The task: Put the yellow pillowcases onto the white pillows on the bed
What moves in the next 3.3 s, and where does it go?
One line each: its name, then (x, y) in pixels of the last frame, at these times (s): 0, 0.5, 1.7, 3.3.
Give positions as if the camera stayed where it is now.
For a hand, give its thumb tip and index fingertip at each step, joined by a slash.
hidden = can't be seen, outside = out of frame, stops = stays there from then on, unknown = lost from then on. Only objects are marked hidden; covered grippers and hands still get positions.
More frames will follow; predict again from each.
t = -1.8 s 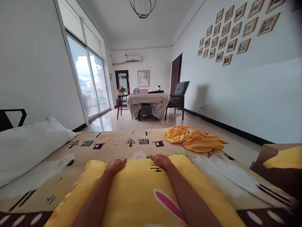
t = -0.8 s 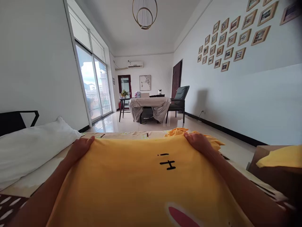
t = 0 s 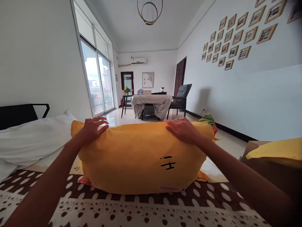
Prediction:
left hand: (108, 126)/(109, 126) (138, 132)/(135, 138) unknown
right hand: (167, 125)/(166, 123) (149, 134)/(150, 132) (189, 127)/(195, 136) (195, 135)/(184, 131)

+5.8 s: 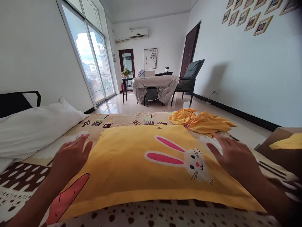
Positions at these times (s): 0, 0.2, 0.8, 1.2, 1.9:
right hand: (207, 146)/(207, 132) (159, 118)/(160, 113) (167, 132)/(166, 131) (180, 135)/(178, 135) (168, 148)/(166, 139)

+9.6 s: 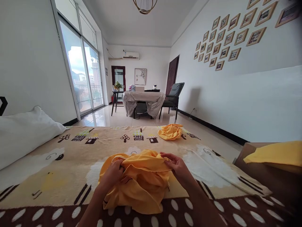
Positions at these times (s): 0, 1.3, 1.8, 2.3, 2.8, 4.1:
yellow printed pillowcase: (137, 180) (130, 183) (131, 183) (132, 183) (134, 180) (130, 178)
left hand: (121, 168)/(127, 166) (139, 168)/(141, 170) (139, 161)/(141, 168) (126, 155)/(129, 160) (119, 154)/(120, 152) (90, 150)/(89, 149)
right hand: (164, 160)/(161, 156) (150, 174)/(148, 176) (151, 173)/(150, 178) (145, 193)/(144, 196) (156, 163)/(156, 168) (161, 163)/(159, 165)

